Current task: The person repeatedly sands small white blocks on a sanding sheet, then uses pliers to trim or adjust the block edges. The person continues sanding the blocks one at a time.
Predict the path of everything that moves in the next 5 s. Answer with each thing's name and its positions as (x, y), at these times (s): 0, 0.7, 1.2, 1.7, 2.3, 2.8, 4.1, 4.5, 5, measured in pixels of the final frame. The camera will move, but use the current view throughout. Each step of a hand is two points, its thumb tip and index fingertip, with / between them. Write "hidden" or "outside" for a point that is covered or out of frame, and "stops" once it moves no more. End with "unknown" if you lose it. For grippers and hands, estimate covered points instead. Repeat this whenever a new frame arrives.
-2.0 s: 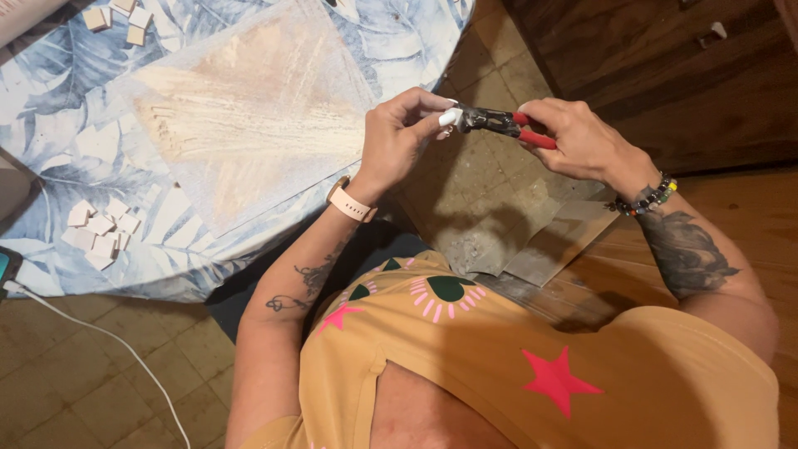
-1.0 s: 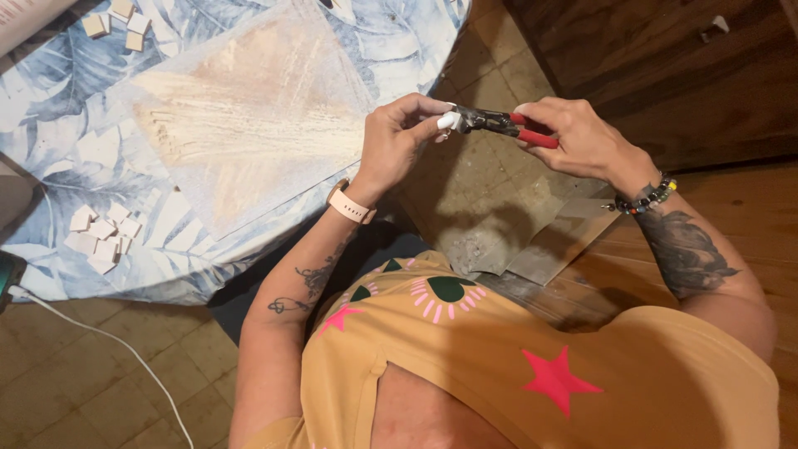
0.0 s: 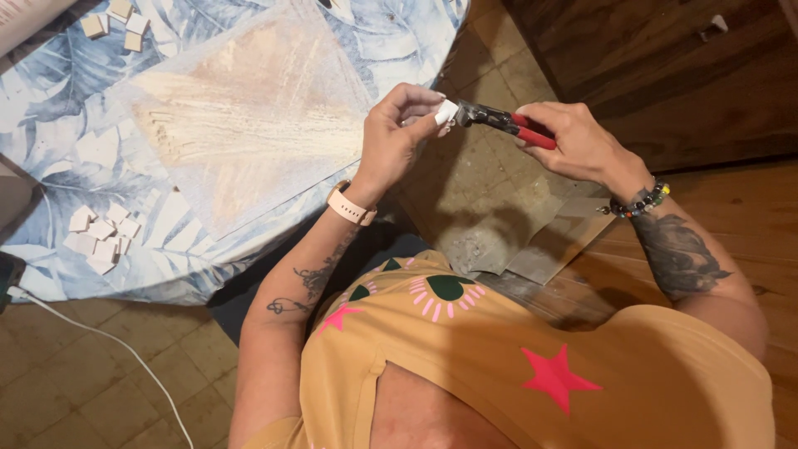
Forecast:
red-handled tile nippers: (510, 123) (507, 125) (505, 125) (504, 126) (504, 128) (503, 131) (498, 25) outside outside
small white square tile: (448, 111) (451, 116) (450, 117) (450, 117) (449, 119) (450, 118) (412, 117) (306, 149) (268, 178)
left hand: (445, 114)/(441, 97) (441, 120)/(445, 99) (444, 118)/(445, 98) (443, 121)/(445, 102) (442, 124)/(445, 106) (447, 122)/(448, 101) (405, 129)/(408, 109) (309, 165)/(297, 139) (266, 193)/(248, 170)
right hand: (522, 149)/(516, 120) (516, 150)/(511, 118) (518, 151)/(509, 117) (518, 152)/(509, 121) (515, 148)/(514, 134) (514, 156)/(510, 125) (485, 48)/(502, 27) outside (283, 162)/(287, 177)

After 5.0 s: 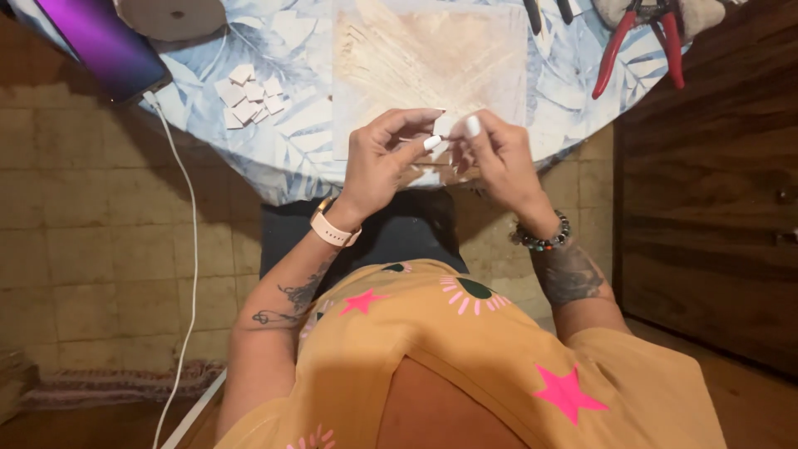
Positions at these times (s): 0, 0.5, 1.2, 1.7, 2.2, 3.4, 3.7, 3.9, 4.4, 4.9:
small white square tile: (445, 126) (432, 134) hidden hidden hidden (454, 148) (444, 156) (446, 158) (444, 162) (448, 154)
left hand: (434, 137)/(433, 110) (424, 148)/(427, 119) (438, 195)/(429, 147) (440, 199)/(430, 144) (436, 201)/(433, 146) (429, 170)/(430, 127) (431, 168)/(458, 133) (437, 179)/(456, 142) (439, 171)/(443, 156) (439, 199)/(432, 149)
right hand: (470, 121)/(456, 135) (434, 133)/(432, 154) (368, 46)/(385, 56) (453, 130)/(473, 136) (449, 122)/(464, 127) (463, 149)/(452, 168) (453, 152)/(441, 170) (460, 147)/(452, 168) (454, 157)/(450, 182) (455, 149)/(463, 159)

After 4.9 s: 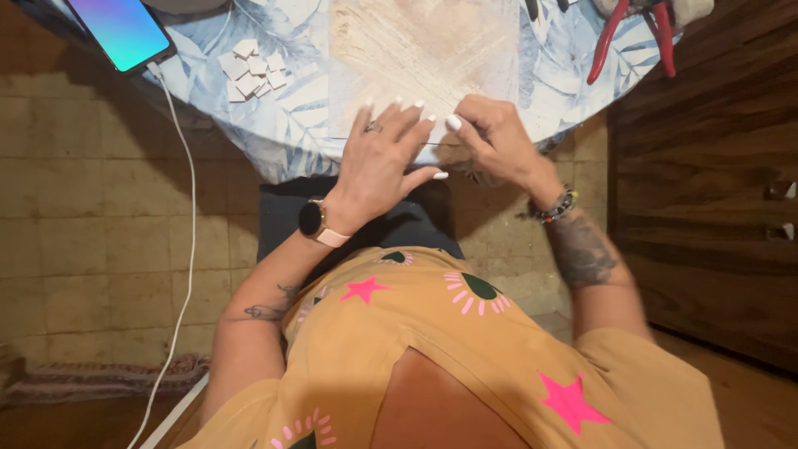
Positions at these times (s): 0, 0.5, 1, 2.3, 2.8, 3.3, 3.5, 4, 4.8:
small white square tile: (446, 127) hidden hidden hidden hidden hidden (470, 120) (466, 127) hidden
left hand: (438, 172)/(431, 122) (435, 178)/(432, 118) (431, 183)/(431, 119) (427, 180)/(428, 118) (430, 181)/(429, 118) (441, 159)/(431, 110) (447, 150)/(444, 103) (447, 153)/(450, 107) (432, 180)/(427, 116)
right hand: (454, 121)/(461, 133) (398, 43)/(410, 56) (476, 127)/(487, 130) (445, 94)/(463, 103) (358, 18)/(378, 25) (485, 120)/(493, 127) (479, 116)/(483, 140) (474, 122)/(477, 142) (419, 63)/(439, 73)

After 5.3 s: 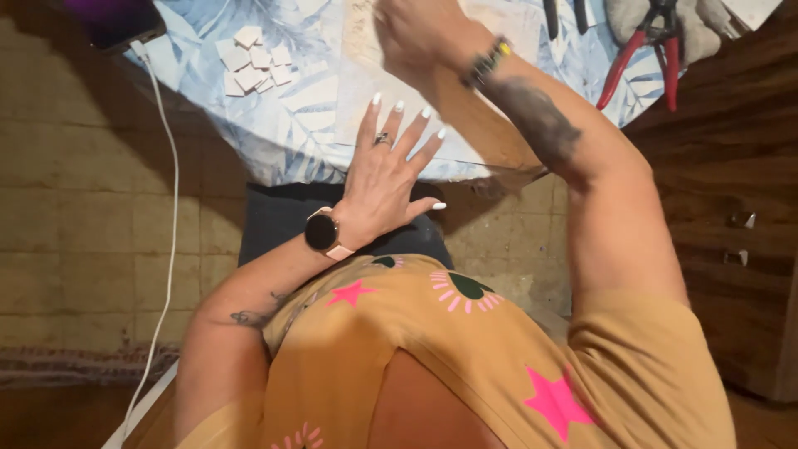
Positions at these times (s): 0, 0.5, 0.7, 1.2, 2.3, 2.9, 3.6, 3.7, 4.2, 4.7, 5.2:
small white square tile: hidden hidden (482, 151) (479, 156) hidden (478, 170) (479, 177) (478, 173) hidden hidden hidden
left hand: (442, 205)/(443, 134) (451, 189)/(447, 130) (447, 168)/(459, 121) (459, 180)/(477, 139) (433, 205)/(435, 143) (463, 194)/(491, 152) (467, 173)/(469, 166) (465, 172)/(468, 164) (456, 193)/(455, 154) (448, 207)/(450, 154) (445, 211)/(450, 152)
right hand: (393, 31)/(415, 43) (502, 141)/(510, 152) (492, 149)/(490, 170) (485, 153)/(486, 170) (476, 149)/(489, 155) (484, 177)/(481, 193) (489, 164)/(490, 189) (493, 161)/(489, 186) (488, 156)/(498, 168) (386, 34)/(394, 49) (467, 119)/(475, 130)

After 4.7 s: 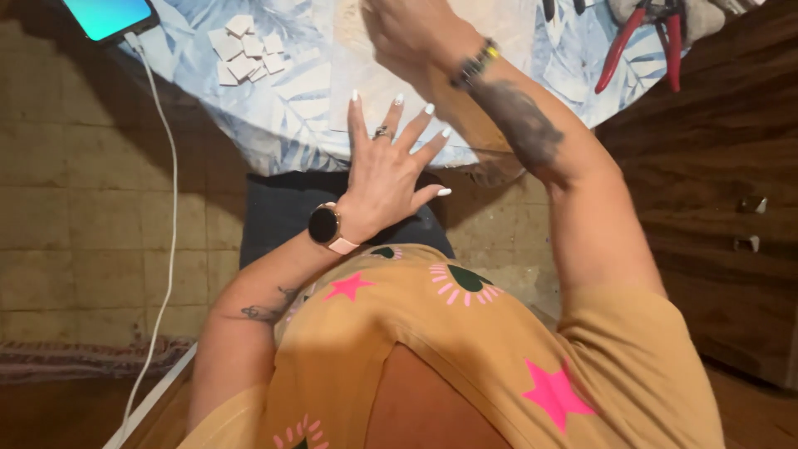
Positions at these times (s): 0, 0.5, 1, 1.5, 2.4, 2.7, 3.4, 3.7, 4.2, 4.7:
small white square tile: hidden hidden hidden hidden hidden hidden (416, 75) (426, 77) (432, 85) (436, 96)
left hand: (445, 190)/(446, 136) (442, 194)/(445, 134) (434, 198)/(440, 139) (434, 200)/(442, 139) (437, 199)/(444, 136) (418, 119)/(429, 58) (401, 99)/(424, 49) (409, 108)/(422, 64) (416, 104)/(420, 78) (431, 145)/(427, 99)
right hand: (378, 17)/(387, 32) (462, 101)/(471, 112) (473, 124)/(475, 116) (393, 49)/(404, 43) (485, 128)/(491, 121) (454, 71)/(448, 90) (424, 69)/(411, 91) (439, 64)/(430, 91) (444, 66)/(437, 92) (443, 87)/(447, 101)

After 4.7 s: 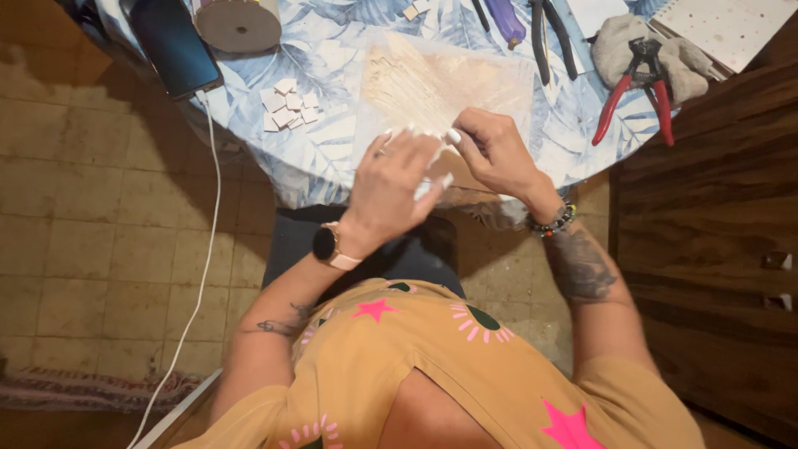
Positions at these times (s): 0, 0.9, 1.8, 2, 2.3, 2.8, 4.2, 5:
small white square tile: (448, 138) hidden hidden (435, 177) (434, 179) (434, 179) hidden hidden
left hand: (443, 178)/(440, 139) (450, 229)/(447, 163) (445, 202)/(442, 152) (427, 201)/(433, 155) (427, 202)/(436, 158) (427, 200)/(436, 160) (294, 125)/(251, 88) (284, 134)/(273, 104)
right hand: (454, 131)/(458, 143) (468, 149)/(476, 154) (471, 163)/(471, 167) (445, 172)/(437, 188) (443, 174)/(435, 190) (446, 189)/(439, 196) (411, 166)/(411, 158) (300, 129)/(282, 107)

